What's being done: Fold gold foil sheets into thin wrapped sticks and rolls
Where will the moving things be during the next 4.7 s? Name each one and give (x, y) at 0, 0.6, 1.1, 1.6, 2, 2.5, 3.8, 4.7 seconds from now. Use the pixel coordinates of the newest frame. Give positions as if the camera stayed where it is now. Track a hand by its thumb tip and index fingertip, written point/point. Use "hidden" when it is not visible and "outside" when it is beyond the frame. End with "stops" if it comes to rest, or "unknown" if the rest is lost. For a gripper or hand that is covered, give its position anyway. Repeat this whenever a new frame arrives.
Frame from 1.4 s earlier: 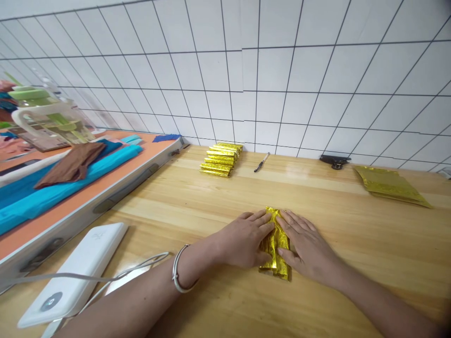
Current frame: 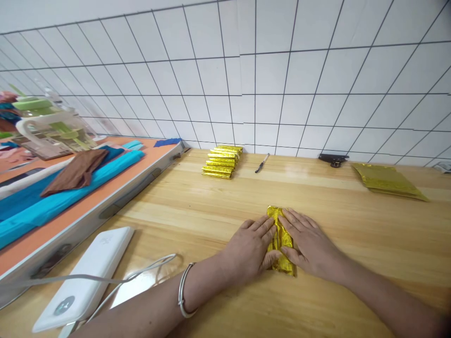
left hand: (282, 255)/(280, 227) (278, 257)/(280, 229) (277, 258)/(284, 234) (279, 258)/(285, 232) (281, 265)/(284, 232) (282, 268)/(285, 233) (284, 269)/(289, 236) (273, 244)/(283, 222)
right hand: (286, 247)/(280, 218) (286, 248)/(281, 218) (283, 258)/(281, 217) (282, 262)/(281, 220) (282, 269)/(282, 218) unknown

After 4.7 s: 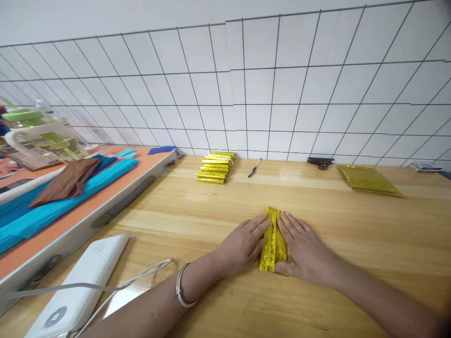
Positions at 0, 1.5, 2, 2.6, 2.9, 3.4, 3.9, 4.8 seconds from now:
folded gold foil sheet: (273, 240) (276, 241) (276, 242) (277, 241) (278, 241) (282, 247) (275, 244) (265, 232)
left hand: (264, 243)/(273, 221) (268, 255)/(278, 231) (270, 257)/(279, 232) (276, 265)/(282, 235) (281, 266)/(282, 237) (290, 286)/(290, 248) (275, 273)/(281, 255) (254, 250)/(258, 248)

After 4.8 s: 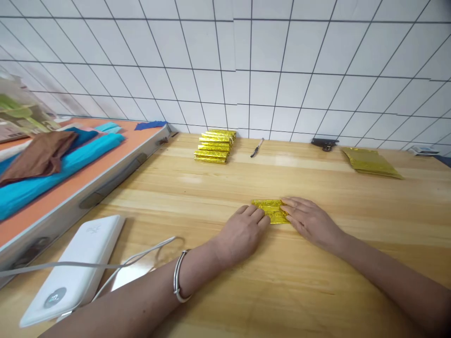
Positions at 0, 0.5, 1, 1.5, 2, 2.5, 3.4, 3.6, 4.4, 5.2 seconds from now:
folded gold foil sheet: (273, 211) (274, 207) (277, 210) (283, 209) (282, 208) (279, 210) (281, 209) (282, 208) (274, 212) (280, 211)
left hand: (264, 228)/(266, 226) (268, 229)/(269, 209) (270, 241)/(269, 206) (289, 243)/(283, 208) (287, 241)/(286, 206) (281, 245)/(273, 207) unknown
right hand: (291, 217)/(281, 207) (286, 223)/(279, 203) (289, 231)/(287, 201) (290, 230)/(288, 202) (270, 223)/(269, 196) (285, 222)/(284, 197) (291, 246)/(283, 219) (304, 246)/(294, 221) unknown

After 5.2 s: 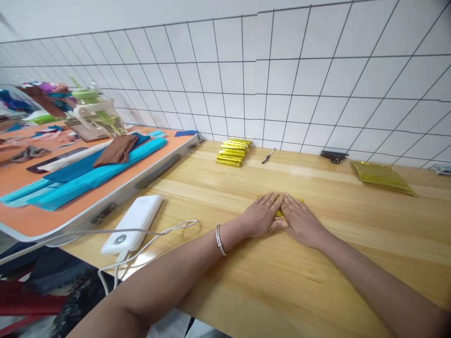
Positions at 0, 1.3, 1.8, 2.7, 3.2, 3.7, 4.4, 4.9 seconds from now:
folded gold foil sheet: (281, 207) (276, 207) (279, 204) (278, 204) (281, 206) (281, 208) (283, 194) (283, 193)
left hand: (288, 225)/(284, 197) (267, 223)/(267, 198) (278, 239)/(276, 205) (282, 238)/(275, 204) (284, 240)/(278, 206) (284, 241)/(280, 204) (286, 206)/(280, 189) (292, 210)/(285, 185)
right hand: (281, 221)/(280, 199) (289, 216)/(289, 197) (289, 217)/(288, 196) (291, 219)/(289, 197) (290, 219)/(291, 199) (274, 220)/(276, 199) unknown

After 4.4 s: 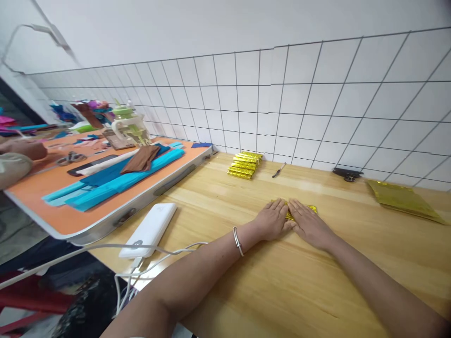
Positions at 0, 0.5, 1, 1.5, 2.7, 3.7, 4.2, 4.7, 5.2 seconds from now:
left hand: (295, 225)/(290, 207) (302, 230)/(294, 202) (302, 234)/(294, 207) (301, 236)/(298, 210) (277, 235)/(286, 218) (278, 235)/(286, 218) (281, 202)/(280, 198) (283, 197)/(278, 200) (280, 191)/(278, 198)

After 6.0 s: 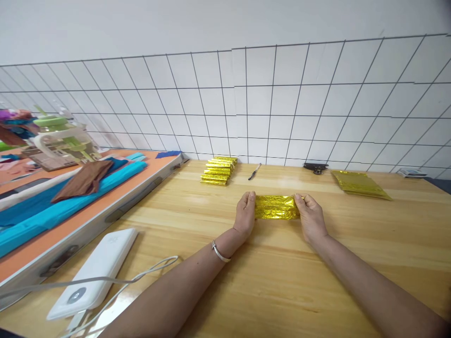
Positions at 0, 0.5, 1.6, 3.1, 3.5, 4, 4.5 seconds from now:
folded gold foil sheet: (276, 207) (277, 209) (278, 207) (278, 218) (274, 216) stops
left hand: (254, 194)/(254, 204) (256, 195)/(256, 203) (255, 195)/(256, 204) (282, 242)/(283, 216) (279, 244)/(284, 222) (271, 241)/(274, 214) (267, 242)/(266, 213)
right hand: (299, 197)/(295, 200) (298, 197)/(295, 201) (301, 196)/(298, 200) (291, 207)/(294, 206) (267, 224)/(268, 207) (275, 232)/(275, 210) (279, 233)/(278, 211)

